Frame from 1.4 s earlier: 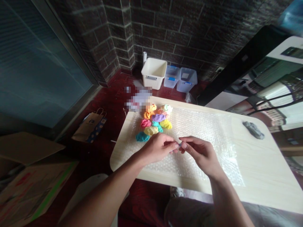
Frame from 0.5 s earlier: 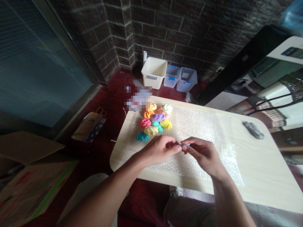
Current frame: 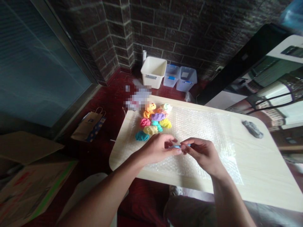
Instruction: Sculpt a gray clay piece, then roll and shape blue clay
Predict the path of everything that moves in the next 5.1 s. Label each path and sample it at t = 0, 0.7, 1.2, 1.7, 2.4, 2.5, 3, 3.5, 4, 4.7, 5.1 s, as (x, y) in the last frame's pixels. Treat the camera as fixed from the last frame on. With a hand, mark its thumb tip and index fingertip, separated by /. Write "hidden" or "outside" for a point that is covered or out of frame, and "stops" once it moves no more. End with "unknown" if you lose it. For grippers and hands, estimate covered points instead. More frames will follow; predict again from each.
blue clay strip: (178, 146) (178, 145) (177, 145) (177, 145) (176, 146) (175, 146) (175, 145) (173, 145) stops
left hand: (181, 150)/(179, 149) (179, 148)/(177, 152) (179, 149)/(173, 154) (178, 148)/(175, 151) (177, 149)/(174, 151) (179, 151)/(176, 149) (176, 148)/(175, 146) (177, 148)/(175, 150) (177, 144)/(179, 139) (177, 146)/(179, 141) (179, 145)/(180, 145)
right hand: (181, 148)/(180, 147) (180, 151)/(177, 145) (181, 150)/(177, 145) (179, 148)/(175, 143) (178, 149)/(176, 146) (178, 150)/(177, 145) (177, 149)/(176, 145) (179, 148)/(178, 145) (185, 148)/(185, 141) (185, 146)/(183, 145) (183, 146)/(183, 145)

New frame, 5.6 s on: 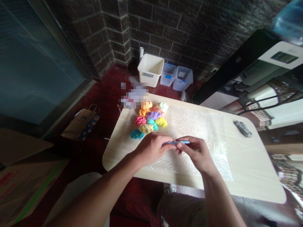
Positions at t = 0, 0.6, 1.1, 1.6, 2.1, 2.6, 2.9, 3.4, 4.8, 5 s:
blue clay strip: (174, 143) (177, 141) (178, 140) (182, 134) (181, 138) (182, 138) (183, 139) (182, 134) (178, 137) (180, 136)
left hand: (175, 145)/(172, 149) (177, 147)/(174, 150) (177, 144)/(173, 149) (180, 142)/(178, 149) (181, 143)/(178, 150) (182, 143)/(179, 150) (182, 146)/(174, 155) (183, 142)/(179, 148) (181, 140)/(175, 150) (179, 139)/(175, 150)
right hand: (177, 145)/(175, 141) (175, 145)/(174, 144) (182, 136)/(178, 141) (179, 138)/(174, 139) (182, 136)/(176, 136) (188, 132)/(182, 132) (191, 131)/(184, 132) (181, 137)/(172, 133) (180, 138)/(177, 138) (180, 138)/(179, 138)

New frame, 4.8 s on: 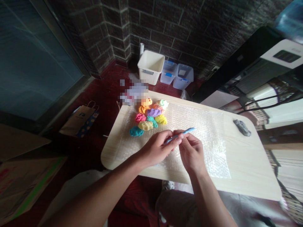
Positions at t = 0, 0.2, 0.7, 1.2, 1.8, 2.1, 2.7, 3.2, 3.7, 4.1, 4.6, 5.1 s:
blue clay strip: (178, 135) (180, 134) (181, 134) (177, 139) (169, 137) stops
left hand: (181, 138)/(174, 148) (179, 136)/(175, 147) (182, 139)/(180, 146) (178, 141)/(176, 147) (177, 142)/(178, 140) (178, 143)/(179, 141) (177, 142)/(179, 140) (179, 140)/(179, 140) stops
right hand: (180, 135)/(177, 136) (180, 136)/(178, 136) (182, 136)/(179, 134) (182, 138)/(181, 136) (179, 143)/(180, 141) stops

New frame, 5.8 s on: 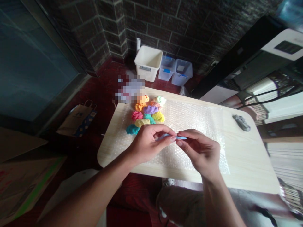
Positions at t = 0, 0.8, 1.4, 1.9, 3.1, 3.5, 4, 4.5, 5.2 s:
blue clay strip: (170, 136) (170, 136) (172, 137) (174, 138) (175, 137) (172, 139) (166, 138) stops
left hand: (177, 138)/(177, 137) (177, 141)/(176, 138) (178, 139)/(177, 138) (178, 140)/(177, 138) (178, 142)/(178, 137) (173, 140)/(175, 139) (168, 139)/(170, 141) (168, 138)/(169, 140) (169, 136)/(171, 137)
right hand: (177, 142)/(180, 136) (177, 143)/(179, 139) (178, 142)/(178, 138) (178, 143)/(178, 137) (180, 141)/(182, 137) (177, 143)/(178, 140) (171, 143)/(171, 140) (172, 141)/(170, 140) (172, 141)/(172, 137)

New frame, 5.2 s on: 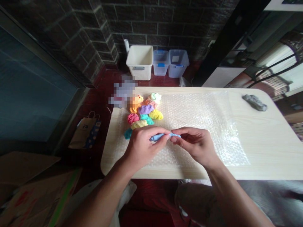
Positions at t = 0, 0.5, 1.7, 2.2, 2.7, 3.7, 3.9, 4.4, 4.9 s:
blue clay strip: (163, 136) (164, 136) (171, 135) (166, 136) (170, 135) stops

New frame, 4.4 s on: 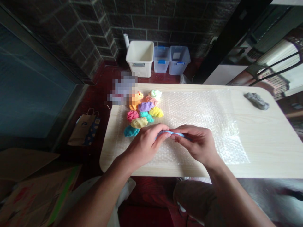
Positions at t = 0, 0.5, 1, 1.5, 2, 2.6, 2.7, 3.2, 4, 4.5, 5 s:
blue clay strip: (169, 132) (169, 133) (168, 134) (168, 134) (169, 135) (168, 136) (167, 136) (166, 135) (168, 135) (166, 137) (166, 138)
left hand: (169, 134)/(171, 132) (168, 134)/(169, 134) (169, 134)/(171, 135) (171, 136)/(172, 136) (173, 137)/(173, 138) (172, 137)/(172, 137) (171, 137)/(172, 139) (168, 137)/(171, 137) (171, 138)/(172, 138) (170, 138)/(171, 137) (171, 140)/(172, 136)

